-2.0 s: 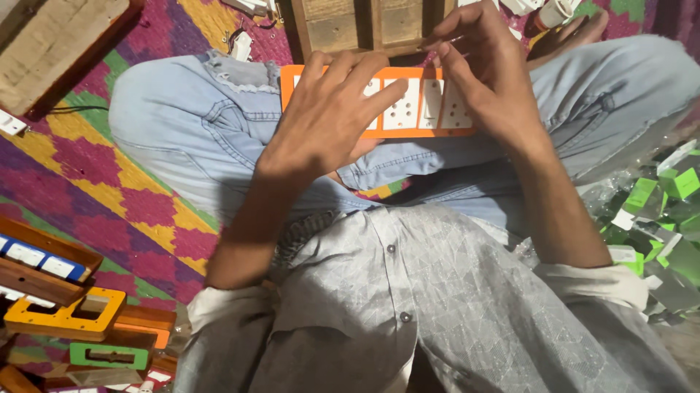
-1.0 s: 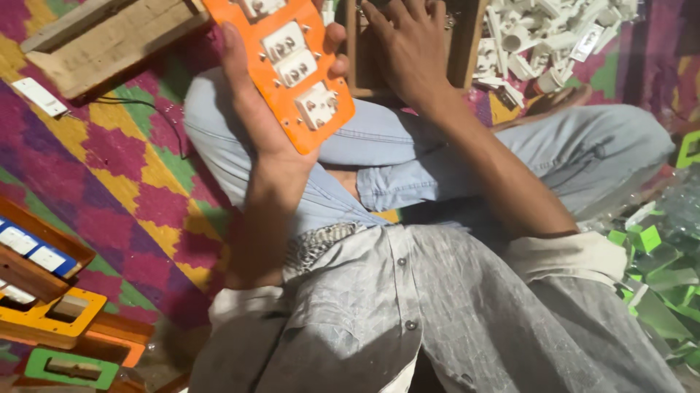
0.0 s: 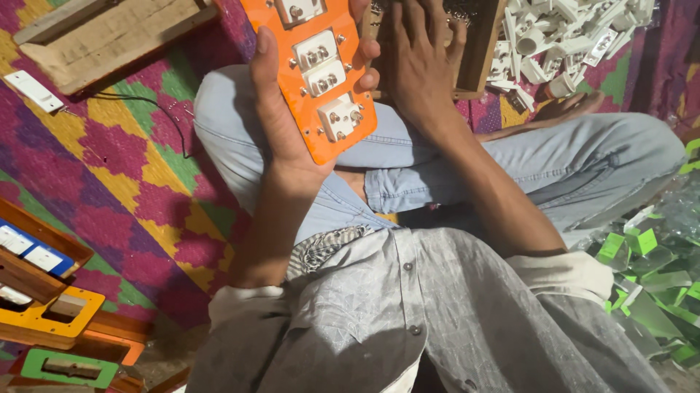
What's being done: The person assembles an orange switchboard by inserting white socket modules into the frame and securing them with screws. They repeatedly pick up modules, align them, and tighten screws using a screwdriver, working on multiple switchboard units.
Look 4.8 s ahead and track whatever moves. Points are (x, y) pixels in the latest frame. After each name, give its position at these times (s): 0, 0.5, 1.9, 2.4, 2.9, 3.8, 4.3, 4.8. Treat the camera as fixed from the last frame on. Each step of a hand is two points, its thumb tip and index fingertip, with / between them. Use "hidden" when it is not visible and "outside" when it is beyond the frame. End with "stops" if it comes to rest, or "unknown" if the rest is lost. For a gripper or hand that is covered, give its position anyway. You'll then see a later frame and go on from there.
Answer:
orange switchboard panel with white sockets: (311, 52) (310, 54) (445, 63) (506, 65) (488, 75) (489, 81) (491, 82) (479, 74)
small metal nut: hidden hidden (517, 50) (540, 64) (508, 75) (504, 85) (507, 87) hidden
left hand: (254, 38)/(327, 21) (257, 38)/(330, 22) (405, 63)/(464, 65) (479, 61)/(505, 78) (454, 74)/(495, 83) (455, 77)/(499, 90) (457, 80)/(501, 93) (439, 72)/(493, 81)
right hand: (389, 56)/(397, 1) (403, 40)/(395, 9) (521, 59)/(535, 54) (549, 73)/(558, 55) (513, 82)/(524, 68) (507, 87)/(525, 77) (506, 92)/(529, 81) (504, 109)/(524, 66)

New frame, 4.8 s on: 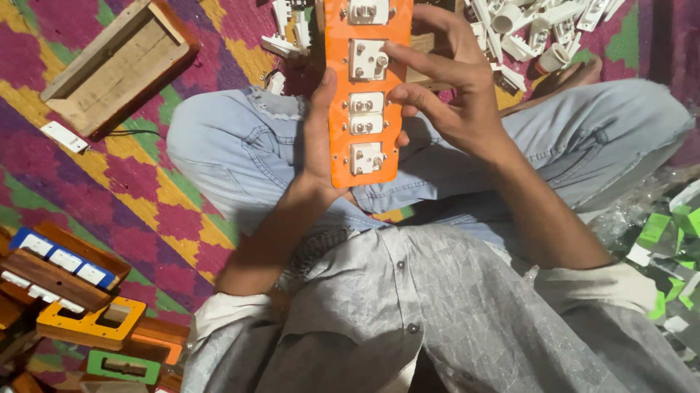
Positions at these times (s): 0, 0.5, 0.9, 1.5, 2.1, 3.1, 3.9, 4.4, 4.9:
orange switchboard panel with white sockets: (367, 66) (362, 64) (365, 64) (365, 60) (363, 50) (374, 75) (389, 42) (389, 36) (343, 68)
left hand: (320, 70)/(390, 70) (315, 69)/(386, 70) (316, 71)/(386, 69) (316, 70)/(388, 67) (317, 66)/(386, 62) (331, 72)/(394, 61) (349, 84)/(377, 50) (381, 110)/(326, 45) (337, 69)/(340, 50)
right hand: (393, 96)/(395, 51) (401, 93)/(394, 71) (400, 93)/(394, 77) (396, 93)/(412, 40) (401, 83)/(395, 59) (408, 89)/(404, 71) (423, 70)/(414, 39) (423, 78)/(422, 32) (380, 104)/(377, 65)

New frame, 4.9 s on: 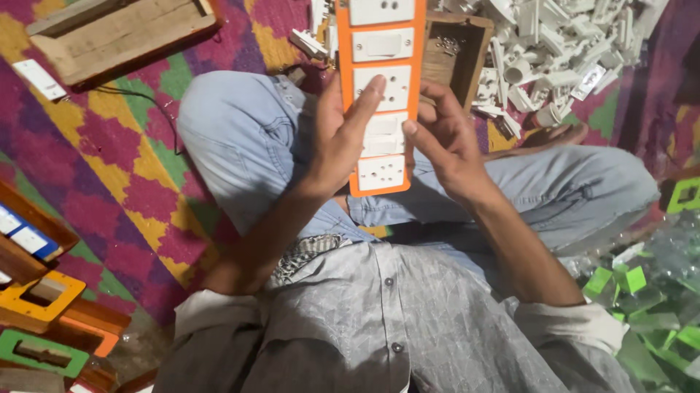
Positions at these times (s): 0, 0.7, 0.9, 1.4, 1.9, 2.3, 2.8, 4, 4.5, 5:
orange switchboard panel with white sockets: (381, 85) (302, 79) (301, 90) (313, 95) (330, 93) (370, 107) (371, 107) (466, 179) (411, 92) (292, 62)
left hand: (377, 85)/(380, 68) (292, 74)/(292, 47) (292, 85)/(293, 62) (309, 94)/(315, 73) (329, 91)/(331, 67) (370, 110)/(358, 84) (370, 114)/(360, 89) (437, 203)/(479, 164) (412, 152)/(386, 86) (252, 107)/(310, 43)
right hand: (408, 127)/(411, 90) (452, 77)/(447, 64) (440, 71)/(437, 56) (434, 72)/(437, 59) (404, 107)/(407, 100) (405, 115)/(412, 113) (394, 106)/(417, 95) (510, 186)/(499, 168) (619, 102)/(574, 99) (382, 87)/(373, 68)

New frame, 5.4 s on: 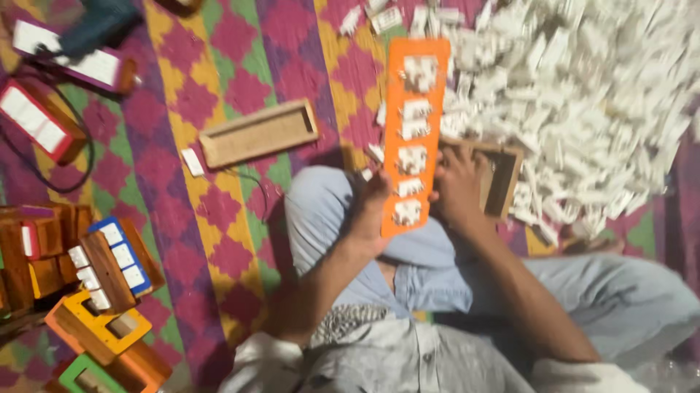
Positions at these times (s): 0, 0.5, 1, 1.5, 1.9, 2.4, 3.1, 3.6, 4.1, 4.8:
orange switchboard panel with white sockets: (413, 140) (433, 185) (438, 209) (465, 200) (473, 194) (468, 200) (469, 205) (470, 199) (456, 218) (452, 215)
small metal nut: hidden hidden hidden hidden (512, 210) (484, 210) (481, 215) hidden hidden hidden
left hand: (379, 177)/(421, 154) (402, 212)/(438, 188) (401, 223)/(443, 196) (417, 214)/(465, 221) (434, 192)/(475, 202) (429, 195)/(472, 207) (431, 201)/(473, 208) (434, 200)/(469, 209) (422, 210)/(472, 220) (417, 205)/(469, 218)
right hand: (419, 180)/(421, 156) (421, 198)/(422, 168) (421, 220)/(418, 192) (504, 227)/(507, 223) (516, 217)/(525, 210) (486, 218)/(493, 208) (482, 219)/(495, 210) (484, 220)/(498, 214) (468, 238)/(470, 223) (465, 240)/(473, 214)

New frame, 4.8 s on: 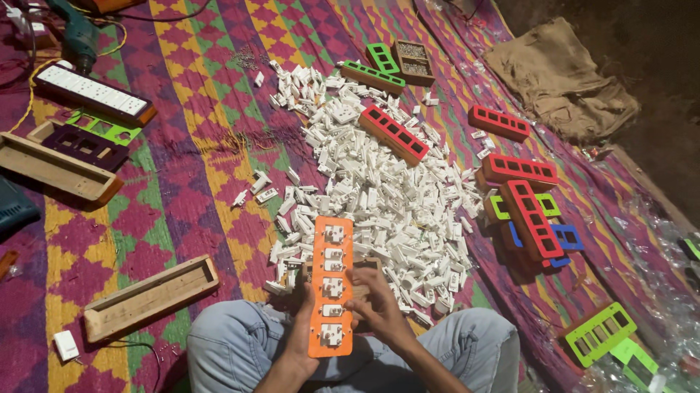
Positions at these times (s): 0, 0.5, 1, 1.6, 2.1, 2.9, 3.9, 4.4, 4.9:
orange switchboard panel with white sockets: (331, 286) (330, 289) (331, 288) (331, 290) (331, 288) (312, 273) (309, 260) (316, 264) (358, 270)
left hand: (305, 282)/(345, 288) (303, 283)/(344, 288) (303, 282)/(344, 288) (305, 283)/(344, 290) (311, 280)/(344, 282) (299, 281)/(330, 279) (303, 248)/(330, 252) (307, 257)/(332, 260) (340, 314)/(324, 280)
right hand: (346, 303)/(345, 282) (343, 305)/(339, 291) (342, 306)/(344, 290) (355, 299)/(368, 262) (526, 268)/(476, 224) (391, 198)/(414, 146) (378, 175)/(390, 166) (440, 165)/(433, 167) unknown

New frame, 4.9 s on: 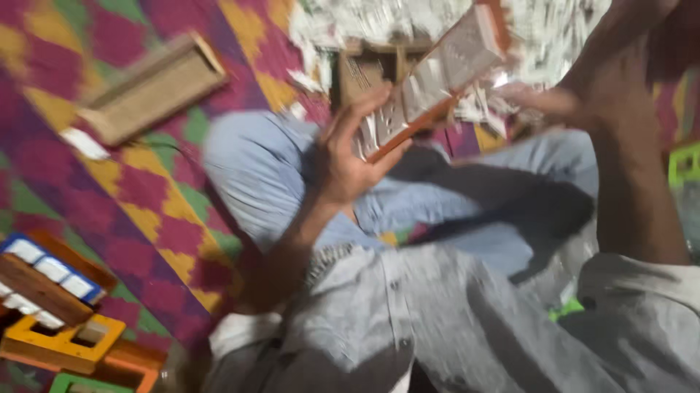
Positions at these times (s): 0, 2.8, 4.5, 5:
orange switchboard panel with white sockets: (429, 85) (67, 36) (65, 43) (65, 43)
left hand: (397, 143)/(380, 99) (110, 26)/(43, 38) (347, 88)/(321, 54) (359, 72)/(327, 26)

